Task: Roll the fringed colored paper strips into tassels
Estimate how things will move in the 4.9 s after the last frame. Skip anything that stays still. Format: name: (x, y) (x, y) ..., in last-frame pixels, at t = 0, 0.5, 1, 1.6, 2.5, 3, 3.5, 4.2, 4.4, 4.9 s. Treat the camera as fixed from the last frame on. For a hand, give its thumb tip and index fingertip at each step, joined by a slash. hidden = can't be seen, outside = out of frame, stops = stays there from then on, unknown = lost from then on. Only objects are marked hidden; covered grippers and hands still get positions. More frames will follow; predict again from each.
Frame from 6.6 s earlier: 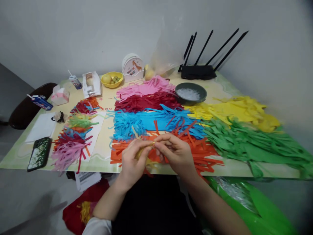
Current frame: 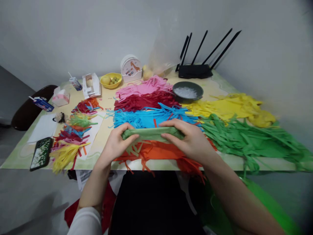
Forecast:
green fringed paper strip: (151, 134) (151, 137) (150, 135) (149, 137) (150, 138) (150, 138) (148, 140) (151, 141) (159, 138) (159, 150)
left hand: (139, 135)/(135, 134) (133, 137)/(134, 142) (138, 138)/(137, 133) (134, 139)/(137, 141) (140, 139)/(138, 142) (137, 140)/(143, 138) (142, 142)/(146, 142) (147, 140)/(148, 145) (143, 136)/(146, 138) (136, 131)/(142, 130)
right hand: (162, 134)/(161, 129) (170, 139)/(166, 141) (164, 135)/(160, 128) (167, 138)/(159, 138) (163, 137)/(161, 137) (162, 138)/(157, 137) (164, 141)/(155, 145) (165, 143)/(155, 148) (161, 140)/(151, 135) (140, 137)/(139, 137)

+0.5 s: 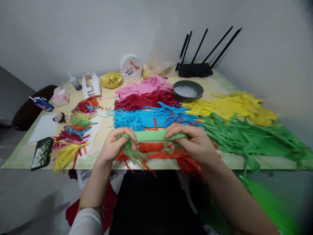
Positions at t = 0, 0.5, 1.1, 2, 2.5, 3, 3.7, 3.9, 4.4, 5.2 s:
green fringed paper strip: (151, 136) (150, 134) (148, 136) (150, 137) (149, 137) (148, 139) (151, 140) (159, 138) (159, 149) (131, 116)
left hand: (132, 137)/(134, 141) (138, 137)/(137, 132) (134, 138)/(136, 140) (140, 138)/(138, 141) (137, 139)/(142, 137) (142, 141)/(146, 141) (147, 139)/(148, 144) (143, 136)/(146, 137) (136, 130)/(142, 129) (117, 105)/(119, 106)
right hand: (170, 138)/(165, 140) (163, 134)/(160, 127) (167, 137)/(159, 137) (163, 137)/(161, 136) (162, 137)/(157, 137) (164, 140)/(155, 144) (165, 142)/(155, 147) (161, 139)/(151, 134) (140, 137)/(139, 136) (158, 94)/(156, 95)

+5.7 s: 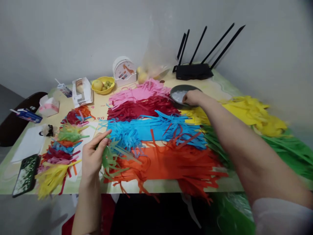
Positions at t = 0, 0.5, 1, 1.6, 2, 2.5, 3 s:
green fringed paper strip: (113, 157) (122, 168) outside hidden outside (96, 227) outside
left hand: (109, 139)/(109, 132) (139, 145)/(139, 145) (136, 160)/(134, 160) (134, 163)/(132, 164) (133, 160)/(134, 161) (133, 160)/(133, 158) (137, 165)/(133, 162)
right hand: (175, 90)/(175, 91) (146, 145)/(144, 146) (137, 168)/(137, 165) (135, 172)/(136, 168) (135, 166)/(135, 162) (134, 162)/(134, 157) (134, 165)/(135, 162)

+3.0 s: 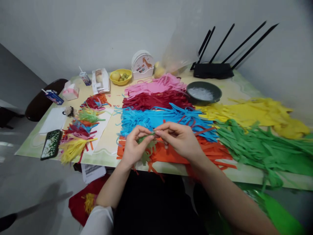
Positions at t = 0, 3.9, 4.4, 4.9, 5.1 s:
green fringed paper strip: (146, 144) (72, 151) stops
thin white ribbon: hidden hidden (195, 177) (175, 211) (165, 205)

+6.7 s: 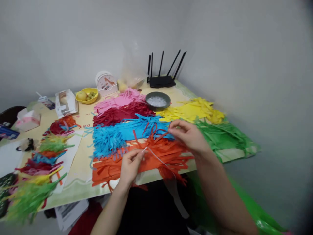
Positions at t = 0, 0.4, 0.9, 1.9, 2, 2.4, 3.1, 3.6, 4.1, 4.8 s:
green fringed paper strip: (29, 197) (29, 197) (29, 197) (29, 197) (29, 197) (29, 197) (29, 197) (16, 206) (6, 209) (103, 162)
bunch of multicolored paper tassels: (43, 163) (43, 163) (43, 163) (43, 163) (43, 163) (43, 163) (34, 174) (35, 178) (27, 176) (115, 151)
thin white ribbon: (157, 158) (127, 158) (125, 158) (105, 190) (106, 195) (104, 178) (84, 183) (75, 186) (83, 180) (131, 159)
left hand: (145, 151)/(147, 156) (132, 157)/(132, 161) (126, 160)/(125, 166) (90, 185)/(92, 180) (69, 186)/(69, 174) (54, 186)/(54, 173) (56, 184)/(59, 179) (53, 184)/(57, 175) (27, 164)/(28, 163) (118, 135)/(118, 136)
right hand: (166, 130)/(167, 130) (130, 159)/(133, 158) (132, 151)/(131, 155) (108, 178)/(111, 183) (107, 180)/(110, 184) (74, 164)/(72, 164) (64, 167)/(66, 162) (54, 181)/(61, 178) (50, 158)/(51, 155) (130, 139)/(124, 133)

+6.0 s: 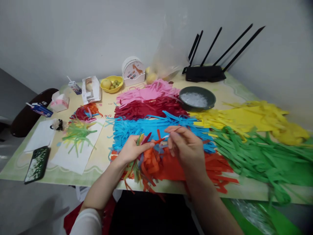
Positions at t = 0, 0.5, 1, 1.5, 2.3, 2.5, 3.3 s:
green fringed paper strip: (134, 166) (131, 168) (132, 166) (133, 165) (145, 145) (141, 143) (133, 164)
thin white ribbon: (164, 145) (159, 161) (154, 178) (154, 179) (154, 182) (165, 136) hidden
left hand: (156, 144)/(150, 148) (154, 142)/(153, 148) (148, 136)/(147, 133) (147, 136)/(147, 133) (157, 145)/(155, 149) (155, 143)/(155, 143) (146, 134)/(147, 132)
right hand: (171, 132)/(170, 135) (157, 138)/(153, 138) (158, 143)/(152, 140) (158, 143)/(153, 142) (155, 142)/(155, 141) (172, 131)/(175, 133) (157, 138)/(155, 137)

